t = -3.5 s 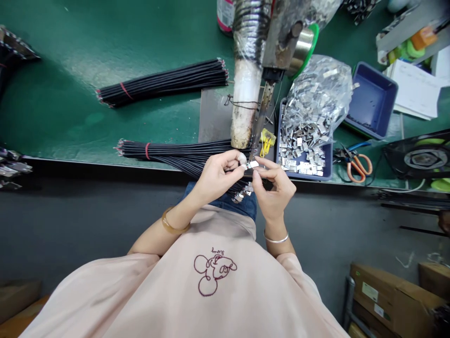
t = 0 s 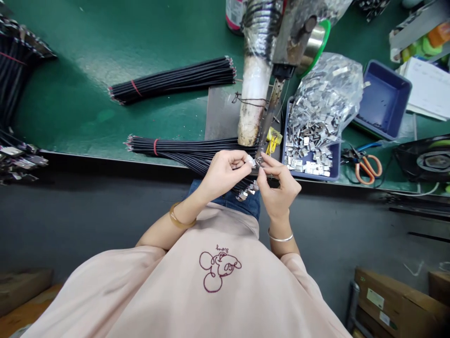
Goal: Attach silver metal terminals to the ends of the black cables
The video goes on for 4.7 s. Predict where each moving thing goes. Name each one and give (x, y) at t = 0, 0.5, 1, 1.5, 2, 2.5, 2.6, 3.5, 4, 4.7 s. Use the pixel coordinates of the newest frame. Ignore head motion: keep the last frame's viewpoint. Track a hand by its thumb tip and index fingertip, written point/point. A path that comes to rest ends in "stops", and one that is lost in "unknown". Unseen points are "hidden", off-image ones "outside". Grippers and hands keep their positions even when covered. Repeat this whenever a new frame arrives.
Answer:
silver metal terminal: (257, 162) (259, 162) (254, 187) hidden hidden hidden hidden hidden hidden hidden
silver metal terminal: hidden hidden hidden hidden (306, 169) (283, 167) (274, 166) (256, 167) stops
thin solder wire: hidden hidden (322, 169) (305, 160) (292, 152) (281, 146) hidden hidden hidden hidden
left hand: (252, 165)/(248, 173) (251, 166)/(249, 174) (246, 182)/(248, 184) (240, 155)/(240, 162) (240, 161)/(241, 163) (242, 163)/(246, 163) (247, 169)/(251, 168) (252, 172)/(252, 176) stops
right hand: (261, 171)/(260, 173) (261, 173)/(260, 177) (353, 195)/(351, 194) (304, 151)/(305, 154) (315, 164)/(318, 173) (287, 173)/(285, 174) (279, 172)/(275, 174) (260, 172)/(258, 171) (261, 175)/(256, 173) (258, 172)/(256, 173)

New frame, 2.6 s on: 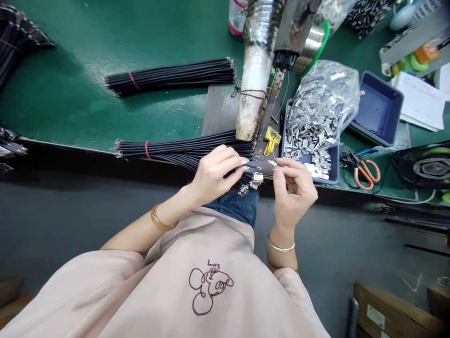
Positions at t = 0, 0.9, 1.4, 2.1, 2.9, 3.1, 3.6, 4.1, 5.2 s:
silver metal terminal: (272, 163) (254, 165) (254, 165) (254, 163) (252, 162) (266, 160) (253, 167) (260, 163) (258, 156)
left hand: (243, 165)/(248, 165) (249, 170)/(249, 174) (250, 170)/(248, 177) (247, 169)/(248, 175) (247, 170)/(246, 177) (249, 169)/(249, 175) (249, 170)/(247, 175) (249, 169)/(246, 174) (250, 160)/(246, 170)
right hand: (277, 170)/(274, 171) (258, 170)/(255, 169) (258, 173)/(253, 171) (255, 170)/(253, 171) (255, 172)/(252, 170) (273, 171)/(268, 166) (257, 176)/(256, 172) (262, 174)/(263, 172) (257, 167)/(256, 169)

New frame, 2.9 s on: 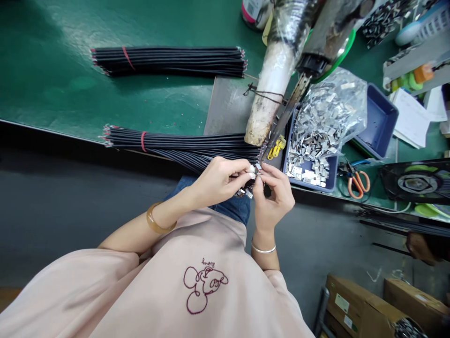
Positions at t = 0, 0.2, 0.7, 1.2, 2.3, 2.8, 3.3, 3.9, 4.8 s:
silver metal terminal: (258, 167) (274, 167) (260, 173) (267, 169) (265, 162) (266, 163) (263, 161) (262, 165) (263, 176)
left hand: (253, 175)/(250, 182) (255, 175)/(254, 180) (254, 176)/(252, 180) (255, 175)/(251, 179) (257, 165)/(252, 175) (255, 167)/(252, 174) (257, 166)/(255, 172) (254, 169)/(253, 176) (254, 177)/(254, 182)
right hand: (260, 178)/(258, 176) (280, 179)/(276, 174) (263, 182)/(263, 179) (268, 181)/(270, 179) (263, 173)/(262, 175) (261, 175)/(262, 182) (262, 170)/(263, 170) (263, 172)/(263, 172) (263, 180)/(264, 180)

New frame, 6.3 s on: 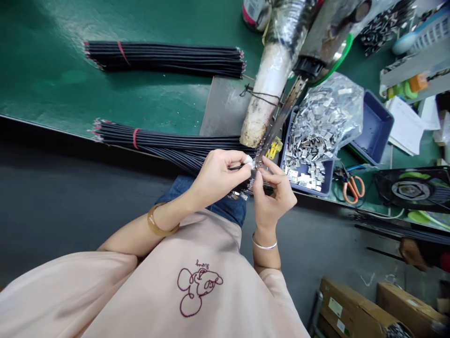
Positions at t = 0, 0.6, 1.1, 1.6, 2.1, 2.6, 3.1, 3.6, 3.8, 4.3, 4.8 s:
silver metal terminal: (257, 165) (257, 167) (257, 168) (252, 187) hidden hidden hidden hidden hidden hidden hidden
silver metal terminal: hidden hidden hidden hidden hidden hidden hidden hidden (321, 172) (256, 169) (254, 169)
left hand: (251, 167)/(249, 175) (249, 169)/(247, 178) (250, 171)/(247, 180) (243, 182)/(246, 183) (235, 149)/(233, 158) (242, 183)/(242, 188) (242, 178)/(239, 185) (242, 177)/(247, 177) (246, 176)/(253, 175) (251, 175)/(249, 180) (250, 176)/(249, 179)
right hand: (258, 174)/(257, 176) (258, 180)/(258, 184) (258, 181)/(258, 185) (346, 200)/(350, 202) (294, 170)/(294, 173) (301, 169)/(297, 171) (303, 167)/(299, 169) (305, 168)/(304, 171) (320, 172)/(323, 178) (259, 177)/(255, 176) (258, 176)/(254, 175)

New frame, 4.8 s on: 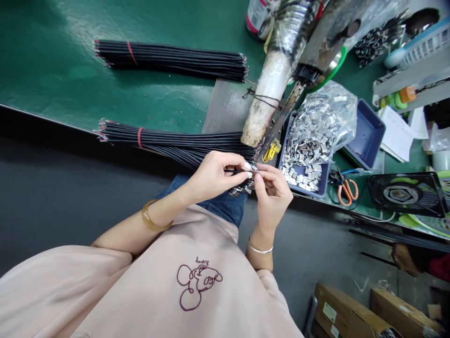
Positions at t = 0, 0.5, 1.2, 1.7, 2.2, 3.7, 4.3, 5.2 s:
silver metal terminal: (254, 168) (254, 167) (262, 174) (263, 170) (257, 171) (256, 164) stops
right hand: (257, 174)/(254, 174) (256, 177)/(252, 179) (268, 180)/(265, 182) (266, 183)/(267, 183) (255, 183)/(255, 184) (256, 173)/(255, 175) stops

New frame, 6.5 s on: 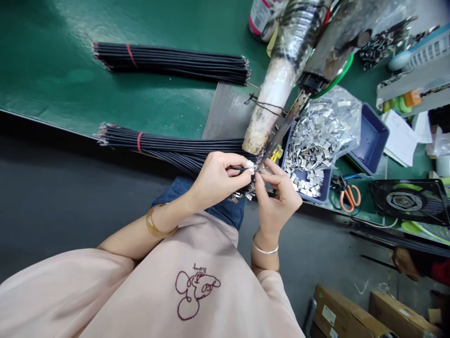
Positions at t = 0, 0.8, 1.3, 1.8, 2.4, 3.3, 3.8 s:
silver metal terminal: (257, 168) (258, 172) (260, 172) (258, 187) (256, 186) (257, 175) (259, 170)
left hand: (250, 173)/(252, 179) (248, 178)/(250, 183) (249, 179)/(254, 183) (247, 190)/(247, 198) (248, 186)/(249, 191) (250, 174)/(245, 184) (252, 169)/(249, 177)
right hand: (257, 176)/(257, 177) (257, 180)/(257, 181) (257, 182)/(258, 185) (260, 190)/(262, 192) (266, 187)/(267, 186) (257, 184)/(258, 184) (258, 178)/(258, 182)

